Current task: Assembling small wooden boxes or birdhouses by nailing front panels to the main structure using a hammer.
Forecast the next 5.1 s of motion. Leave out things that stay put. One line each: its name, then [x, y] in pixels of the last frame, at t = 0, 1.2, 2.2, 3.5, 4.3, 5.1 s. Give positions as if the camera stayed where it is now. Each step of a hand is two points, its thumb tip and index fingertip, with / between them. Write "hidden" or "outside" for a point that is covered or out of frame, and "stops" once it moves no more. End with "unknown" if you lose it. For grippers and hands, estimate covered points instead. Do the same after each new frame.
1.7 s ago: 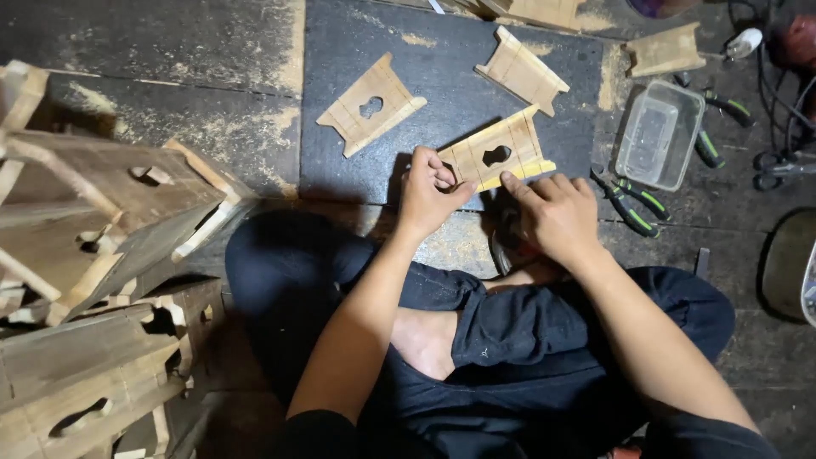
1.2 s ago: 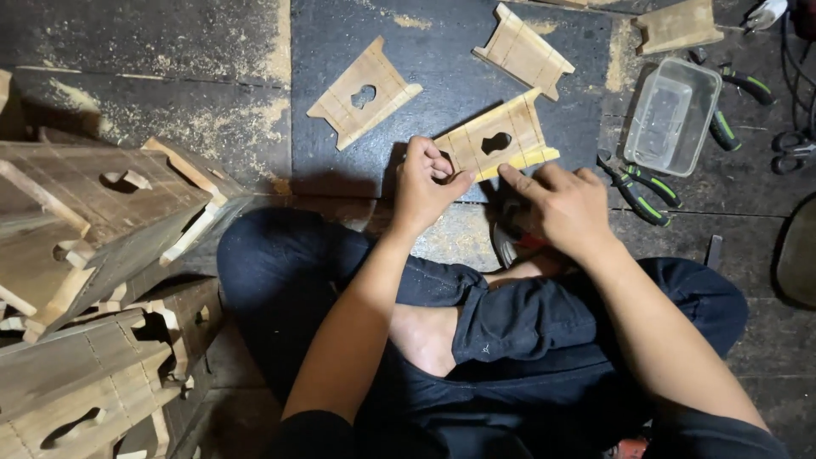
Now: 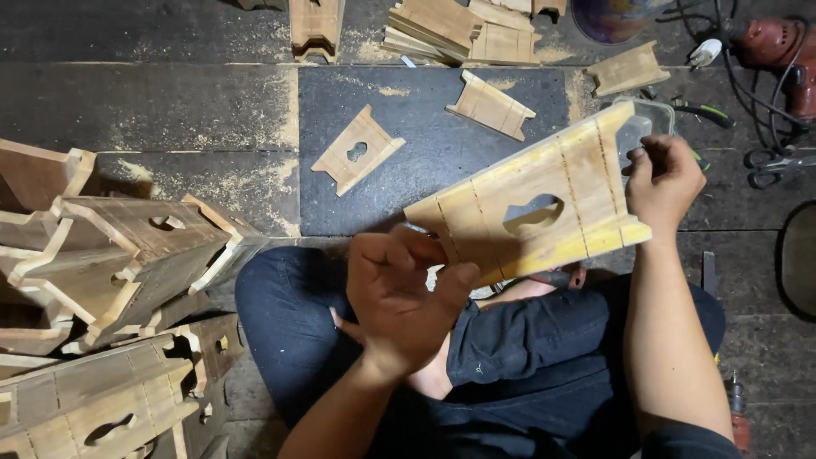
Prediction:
yellow-edged wooden box assembly with keyhole: [529, 204] [470, 170] [470, 169] [469, 168] [463, 164] [471, 170]
claw hammer with red and black handle: [525, 279] [525, 279] [525, 279] [525, 279] [516, 253] [569, 240]
left hand: [463, 278]/[405, 264] [448, 196]/[432, 195] [449, 196]/[434, 198] [448, 195]/[432, 196] [445, 196]/[445, 192] [461, 203]/[451, 181]
right hand: [643, 156]/[645, 144] [493, 191]/[495, 193] [489, 188]/[492, 192] [478, 183]/[474, 189] [544, 268]/[544, 268] [549, 270]/[564, 224]

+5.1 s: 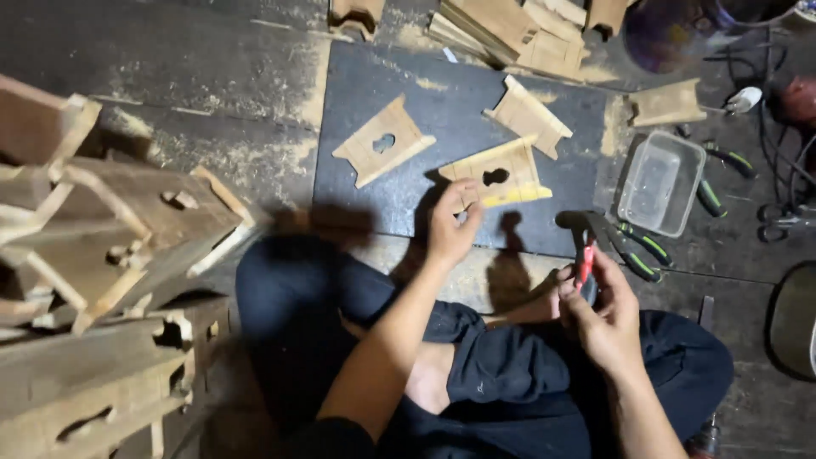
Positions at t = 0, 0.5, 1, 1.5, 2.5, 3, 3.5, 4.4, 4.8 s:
yellow-edged wooden box assembly with keyhole: [497, 175] [494, 175] [494, 172] [500, 166] [501, 172] [498, 163] [493, 164] [475, 305] [446, 286]
claw hammer with red and black handle: [585, 261] [570, 217] [537, 217] [549, 221] [580, 226] [536, 217] [551, 244] [568, 306] [568, 306]
left hand: [480, 206]/[476, 182] [479, 207]/[477, 186] [483, 202]/[481, 188] [483, 196]/[483, 188] [484, 199]/[482, 194] [484, 195]/[483, 190] [473, 193]/[443, 151] [439, 301]/[421, 266] [464, 315]/[383, 248]
right hand: [564, 288]/[586, 246] [558, 254]/[585, 214] [524, 248]/[537, 218] [537, 250]/[551, 222] [562, 246]/[567, 243] [528, 241]/[533, 221] [551, 275]/[554, 244] [514, 326]/[511, 305] [471, 344]/[477, 324]

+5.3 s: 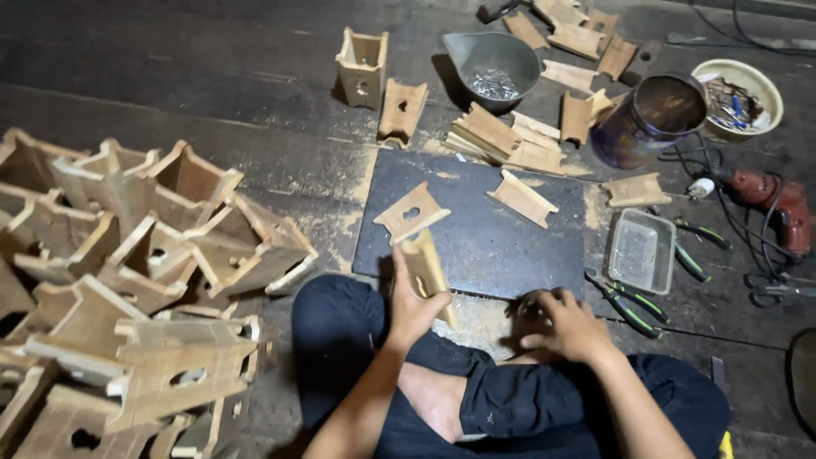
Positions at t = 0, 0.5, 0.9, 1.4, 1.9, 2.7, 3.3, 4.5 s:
yellow-edged wooden box assembly with keyhole: [426, 270] [429, 249] [431, 248] [425, 235] [420, 244] [431, 235] [491, 219] [486, 215]
claw hammer with red and black handle: [533, 307] [550, 283] [550, 276] [551, 283] stops
plain notched wooden side panel: [523, 199] [523, 199] [523, 199] [520, 169] [504, 204] [474, 239] [500, 240] [482, 239]
left hand: [449, 300]/[398, 246] [445, 275]/[418, 231] [447, 276]/[422, 235] [437, 261]/[413, 224] [435, 266]/[409, 231] [443, 264]/[419, 216] [483, 248]/[511, 215] [459, 233]/[454, 218]
right hand: [527, 345]/[533, 301] [549, 308]/[561, 276] [549, 279]/[568, 270] [522, 196]/[538, 166] [512, 231]/[522, 201] [502, 259]/[496, 252] [504, 254]/[520, 218] [510, 245]/[516, 232]

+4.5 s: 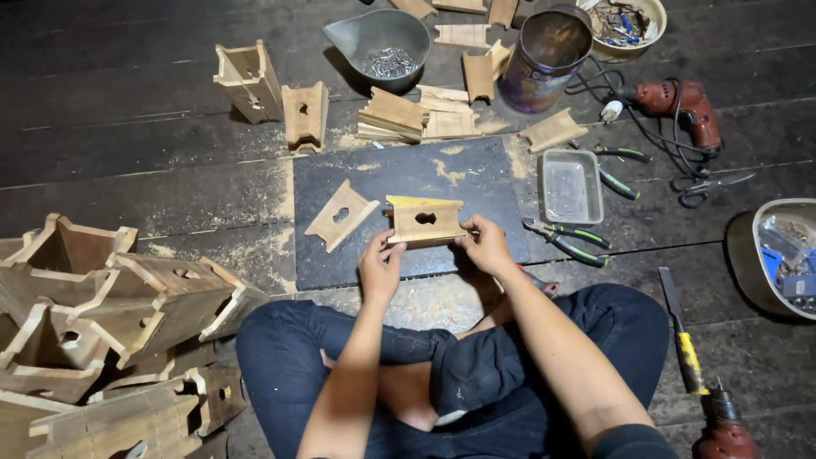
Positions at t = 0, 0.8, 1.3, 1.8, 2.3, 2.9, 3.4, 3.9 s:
left hand: [402, 246]/[393, 231] [393, 245]/[390, 233] [394, 245]/[384, 244] [417, 245]/[408, 225] [423, 240]/[420, 234] [433, 244]/[425, 241] stops
right hand: [459, 241]/[461, 226] [463, 238]/[457, 227] [463, 238]/[461, 229] [463, 237]/[460, 232] [566, 197]/[563, 192] [549, 213]/[545, 210] [546, 216]/[543, 210] [558, 176]/[560, 167]

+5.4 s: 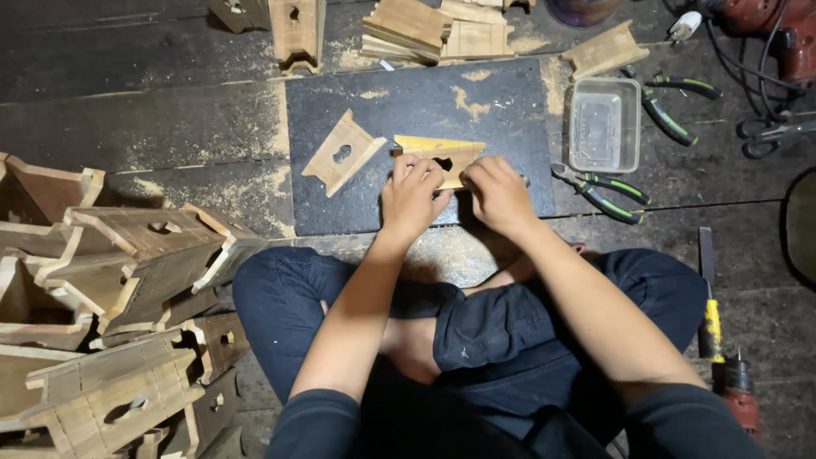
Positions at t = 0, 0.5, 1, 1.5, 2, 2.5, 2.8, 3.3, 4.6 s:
claw hammer with red and black handle: hidden [522, 207] [533, 195] [530, 174] [507, 179] [538, 190] [538, 190] [508, 195] [522, 240]
left hand: [449, 192]/[437, 189] [453, 189]/[441, 187] [454, 190]/[442, 187] [454, 191]/[442, 188] [455, 188]/[442, 186] [456, 193]/[443, 192] [457, 191]/[449, 182] [459, 195]/[450, 188] [427, 195]/[418, 193]
right hand: [471, 183]/[466, 179] [525, 243]/[538, 205] [532, 213]/[545, 180] [532, 196]/[522, 197] [517, 191]/[508, 191] [536, 203]/[522, 228] [537, 207]/[520, 228] [513, 214]/[510, 209] [619, 125]/[621, 110]

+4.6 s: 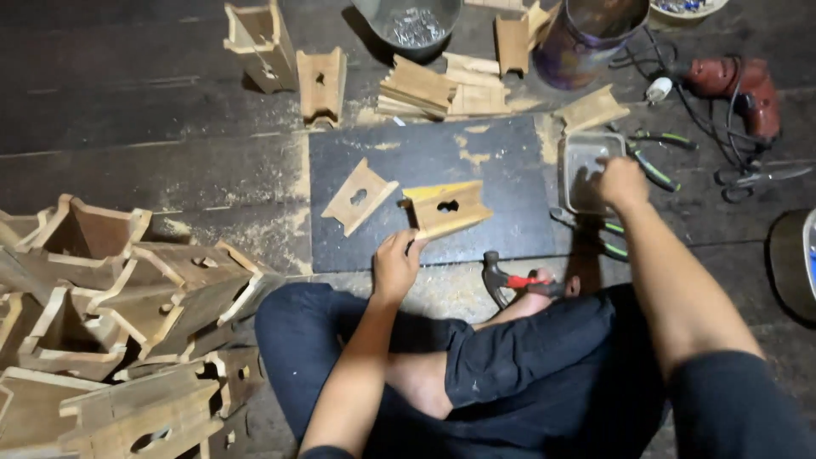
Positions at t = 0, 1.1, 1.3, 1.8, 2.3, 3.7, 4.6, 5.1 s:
claw hammer with red and black handle: [519, 282] [519, 282] [519, 282] [519, 282] [519, 282] [518, 236] [455, 223] [487, 198]
right hand: [596, 177]/[597, 163] [586, 160]/[587, 157] [472, 199]/[470, 200] [433, 223]/[434, 224] [433, 225]/[435, 225] [516, 253]/[523, 245] [465, 247]/[459, 229] [488, 221]/[485, 197]

